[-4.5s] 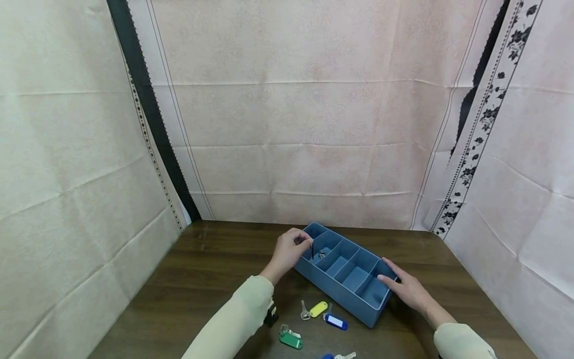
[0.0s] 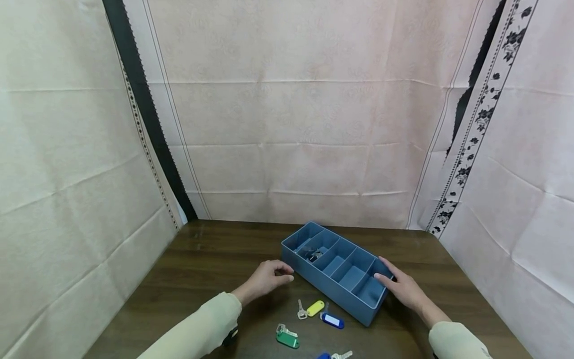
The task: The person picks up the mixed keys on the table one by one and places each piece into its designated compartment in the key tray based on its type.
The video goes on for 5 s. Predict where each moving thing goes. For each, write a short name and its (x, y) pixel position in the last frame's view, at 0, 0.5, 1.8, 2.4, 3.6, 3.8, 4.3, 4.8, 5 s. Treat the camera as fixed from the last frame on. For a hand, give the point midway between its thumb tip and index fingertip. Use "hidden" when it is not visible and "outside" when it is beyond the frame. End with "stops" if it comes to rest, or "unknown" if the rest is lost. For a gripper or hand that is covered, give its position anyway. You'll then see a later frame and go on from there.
key with yellow tag: (312, 310) (312, 310) (312, 311) (310, 304) (320, 268) (323, 263) (329, 253) (335, 250) (336, 251)
left hand: (291, 275) (304, 304) (304, 314) (304, 299) (318, 258) (322, 252) (327, 242) (334, 240) (335, 241)

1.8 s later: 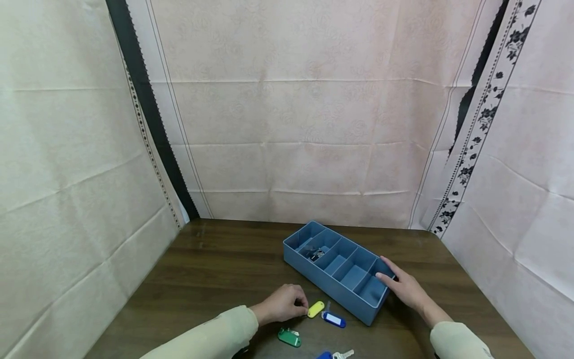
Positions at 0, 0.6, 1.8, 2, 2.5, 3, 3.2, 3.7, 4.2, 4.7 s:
key with yellow tag: (314, 310) (312, 303) (322, 267) (325, 262) (330, 252) (337, 249) (338, 250) (337, 264) stops
left hand: (305, 313) (306, 298) (320, 258) (323, 251) (329, 241) (336, 239) stops

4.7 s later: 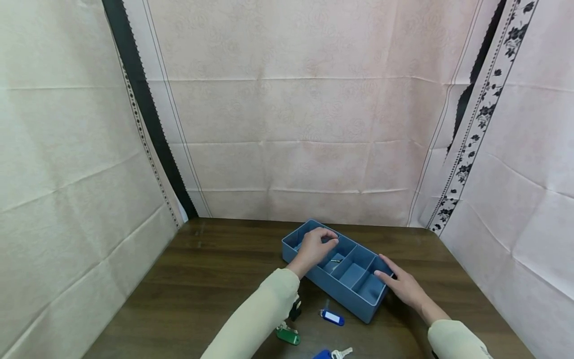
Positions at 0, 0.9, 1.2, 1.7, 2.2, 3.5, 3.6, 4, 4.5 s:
key with green tag: (288, 334) (288, 334) (288, 334) (288, 334) (288, 334) (287, 331) (285, 328) (282, 323) (283, 308)
left hand: (336, 239) (319, 260) (309, 275) (287, 299) (281, 321) (280, 323) (278, 321) (277, 313) (284, 296)

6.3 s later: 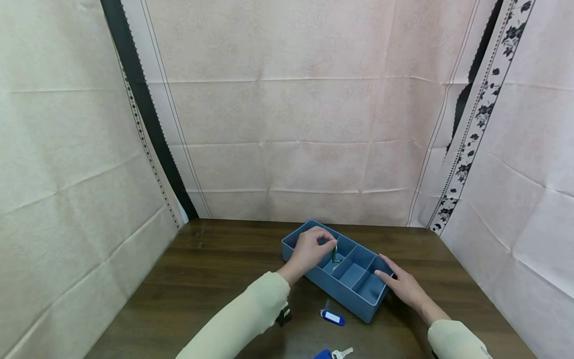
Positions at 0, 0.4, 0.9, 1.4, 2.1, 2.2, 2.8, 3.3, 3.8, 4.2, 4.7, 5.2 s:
key with green tag: (335, 253) (346, 251) (354, 254) (356, 255) (351, 276) stops
left hand: (334, 243) (346, 239) (355, 242) (357, 243) (351, 243) (350, 242) (342, 244) (336, 254) (331, 264) (324, 276) (320, 295) (319, 309)

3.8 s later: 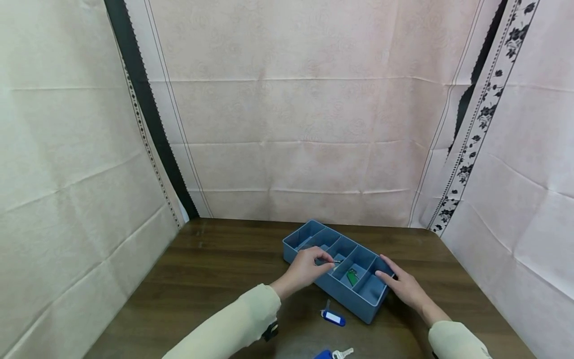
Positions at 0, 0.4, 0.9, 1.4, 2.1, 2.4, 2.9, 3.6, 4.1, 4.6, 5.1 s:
key with blue, white-labelled tag: (333, 317) (333, 317) (333, 317) (333, 317) (333, 317) (334, 317) (333, 317) (331, 312) (328, 307) (332, 297) (344, 283)
left hand: (332, 264) (326, 276) (321, 295) (320, 309) (320, 314) (321, 314) (320, 313) (324, 305) (327, 296) (332, 286) (343, 273)

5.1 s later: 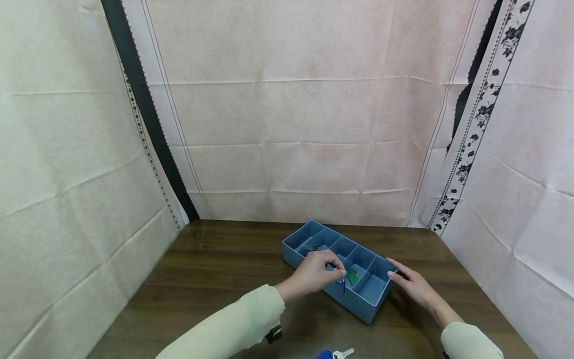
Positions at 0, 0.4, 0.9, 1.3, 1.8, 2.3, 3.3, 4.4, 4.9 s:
key with blue, white-labelled tag: (343, 283) (353, 273) (364, 269) (371, 268) (373, 271) (372, 293) stops
left hand: (343, 273) (353, 263) (365, 257) (371, 258) (374, 260) (377, 264) (363, 263) (341, 293) (335, 323)

